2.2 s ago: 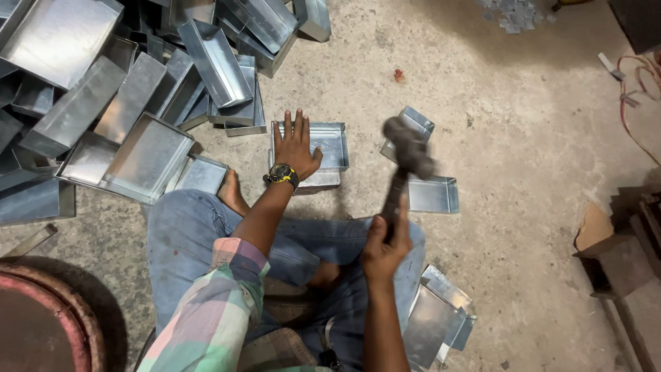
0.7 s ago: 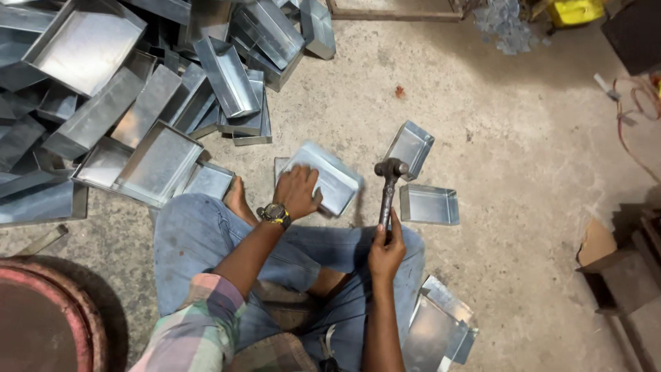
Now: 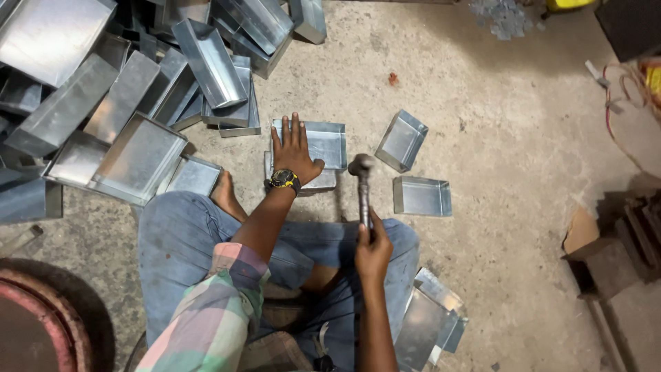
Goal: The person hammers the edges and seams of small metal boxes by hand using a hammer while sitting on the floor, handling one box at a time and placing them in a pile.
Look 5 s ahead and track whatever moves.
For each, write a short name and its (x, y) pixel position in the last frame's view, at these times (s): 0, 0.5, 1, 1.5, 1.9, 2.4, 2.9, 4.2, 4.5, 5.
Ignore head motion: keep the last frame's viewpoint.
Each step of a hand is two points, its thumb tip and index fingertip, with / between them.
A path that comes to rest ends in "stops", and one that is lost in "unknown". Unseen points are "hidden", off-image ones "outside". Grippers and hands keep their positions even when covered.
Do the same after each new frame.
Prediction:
ball-peen hammer: (364, 189) (341, 191) (360, 181) (396, 201) (540, 226) (403, 196) (361, 192) (336, 177) (316, 170) (433, 166)
small sheet-metal box: (311, 146) (298, 158) (305, 179) (307, 171) (305, 174) (305, 173) (303, 175) (333, 169) (334, 169) (310, 171)
left hand: (320, 160)/(299, 119) (310, 177)/(293, 147) (312, 198)/(296, 167) (297, 154)/(299, 149) (311, 181)/(306, 159) (306, 182)/(305, 161) (306, 182)/(304, 160) (293, 180)/(286, 164) (290, 179)/(284, 163) (308, 155)/(307, 149)
right hand: (362, 223)/(372, 205) (347, 224)/(357, 207) (352, 216)/(363, 197) (385, 236)/(398, 219) (452, 255)/(486, 234) (385, 235)/(398, 213) (362, 227)/(371, 204) (342, 228)/(354, 196) (326, 214)/(332, 184) (417, 230)/(434, 200)

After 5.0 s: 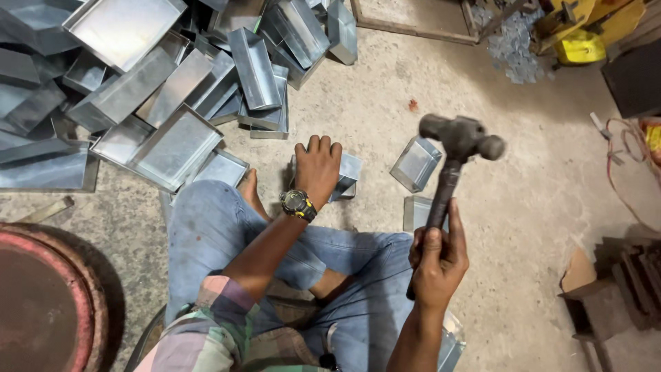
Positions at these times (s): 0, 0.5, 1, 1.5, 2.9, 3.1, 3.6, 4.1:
ball-peen hammer: (449, 176) (420, 196) (473, 201) (405, 206) (368, 189) (368, 200) (424, 221) (401, 194)
small sheet-metal box: (333, 174) (335, 169) (320, 180) (320, 178) (346, 178) (343, 178) (336, 176) (346, 182)
left hand: (333, 159)/(333, 153) (308, 167)/(303, 142) (320, 177)/(325, 167) (318, 175)/(322, 169) (320, 190)/(316, 172) (320, 187)/(316, 171) (330, 173)/(335, 152) (305, 191)/(302, 178)
right hand: (430, 232)/(448, 206) (415, 236)/(426, 212) (432, 244)/(457, 226) (390, 251)/(403, 232) (365, 237)/(373, 213) (368, 244)/(377, 222) (411, 259)/(428, 239) (383, 249)/(404, 222)

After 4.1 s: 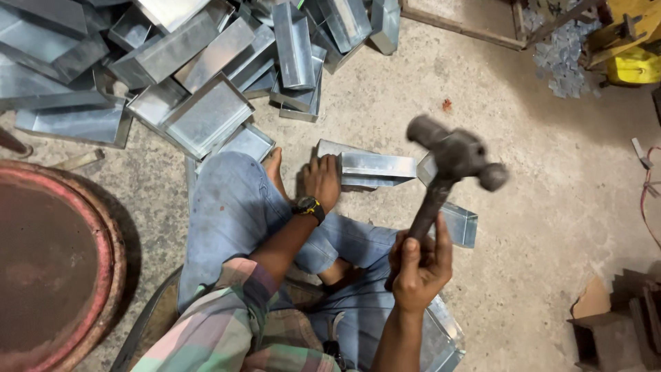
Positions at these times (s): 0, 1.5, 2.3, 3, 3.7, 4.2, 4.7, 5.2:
ball-peen hammer: (440, 188) (379, 182) (368, 180) (411, 235) (401, 229) (370, 252) (373, 253) (373, 241)
small sheet-metal box: (376, 169) (376, 171) (376, 169) (373, 161) outside hidden hidden hidden
small sheet-metal box: (429, 170) (429, 170) (429, 170) (429, 170) (429, 170) (429, 170) (429, 170) (414, 163)
left hand: (333, 172)/(332, 159) (335, 172)/(333, 161) (332, 170)/(331, 157) (339, 172)/(329, 158) outside (427, 233)/(432, 221) (403, 208)/(424, 193) (401, 192)/(396, 192)
right hand: (412, 241)/(438, 218) (377, 223)/(389, 201) (369, 219)/(381, 198) (398, 252)/(410, 242) (384, 245)/(398, 236) (353, 267)/(371, 250) stops

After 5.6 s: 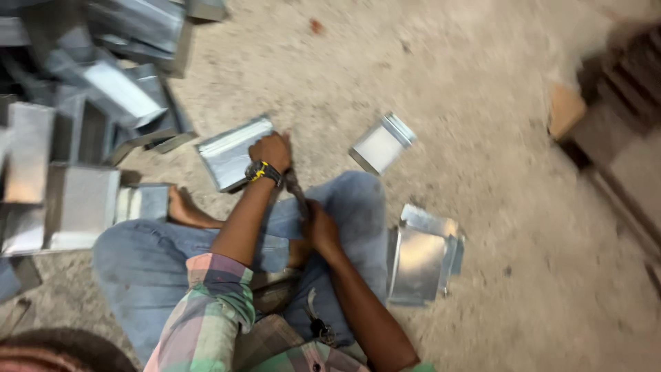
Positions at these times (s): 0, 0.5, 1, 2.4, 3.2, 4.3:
ball-peen hammer: (296, 192) (331, 151) (314, 154) (322, 149) (296, 138) (288, 148)
small sheet-metal box: (238, 153) (252, 137) (252, 133) (253, 160) (244, 128) (250, 157)
left hand: (286, 129)/(275, 141) (252, 136)/(223, 110) (249, 137)/(225, 107) (237, 140)/(228, 133) (257, 136)/(228, 97) (266, 169)/(240, 131)
right hand: (302, 217)/(308, 198) (328, 200)/(342, 173) (326, 180)/(330, 159) (332, 183)/(337, 165) (305, 173)/(309, 150) (304, 177)/(306, 157)

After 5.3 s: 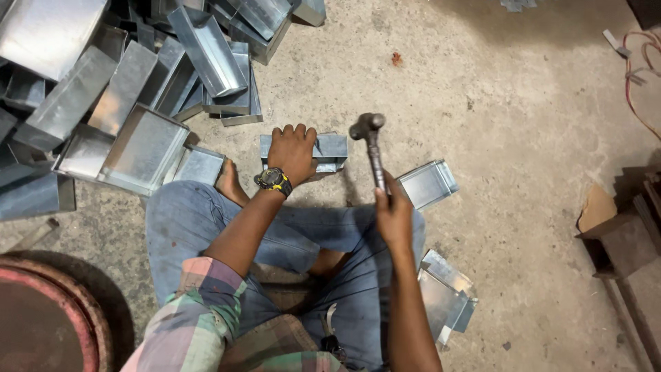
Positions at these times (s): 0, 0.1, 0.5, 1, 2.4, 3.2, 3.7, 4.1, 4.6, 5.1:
ball-peen hammer: (374, 155) (391, 156) (360, 170) (365, 164) (302, 143) (396, 128) (401, 166) (440, 163) (378, 170) (361, 171)
small sheet-metal box: (306, 152) (306, 154) (306, 151) (308, 157) (333, 149) (307, 152) (313, 145) (290, 160) stops
left hand: (311, 161)/(310, 141) (309, 158)/(310, 140) (309, 156)/(311, 138) (309, 152)/(313, 138) (297, 170)/(282, 150) (302, 136)/(302, 130) (280, 150)/(277, 136) (295, 164)/(288, 145) (286, 156)/(287, 145) (289, 157)/(288, 143)
right hand: (377, 188)/(387, 170) (388, 199)/(398, 180) (359, 206)/(366, 187) (371, 198)/(381, 178) (311, 158)/(315, 139) (386, 154)/(400, 124) (397, 188)/(409, 160) (415, 191)/(442, 162) (368, 194)/(383, 167) (357, 190)/(371, 164)

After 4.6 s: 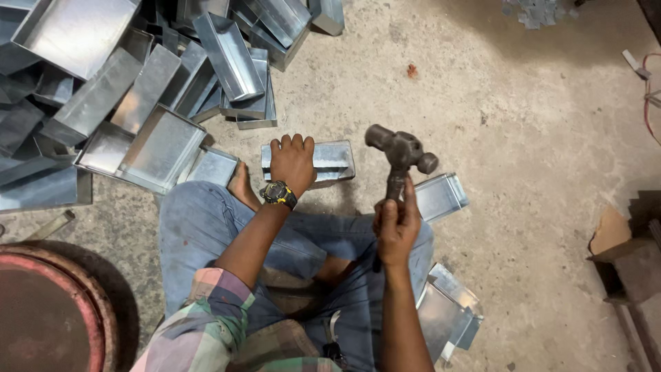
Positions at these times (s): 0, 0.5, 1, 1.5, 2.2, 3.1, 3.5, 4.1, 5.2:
ball-peen hammer: (397, 179) (378, 178) (362, 175) (420, 165) (349, 183) (376, 180) (385, 187) (394, 146) (331, 172)
small sheet-metal box: (307, 161) (309, 162) (308, 161) (356, 163) (354, 160) (316, 161) (331, 163) (345, 157) (342, 157)
left hand: (305, 159)/(306, 149) (307, 161)/(307, 147) (305, 155)/(307, 145) (328, 175)/(319, 156) (323, 171)/(318, 159) (323, 158)/(326, 146) (309, 160)/(313, 134) (304, 172)/(297, 154) (305, 172)/(294, 151)
right hand: (385, 201)/(401, 176) (373, 197)/(389, 173) (369, 192)/(383, 168) (416, 204)/(441, 162) (356, 210)/(360, 182) (373, 200)/(386, 177) (379, 203)/(392, 183) (351, 168)/(392, 137) (334, 201)/(334, 172)

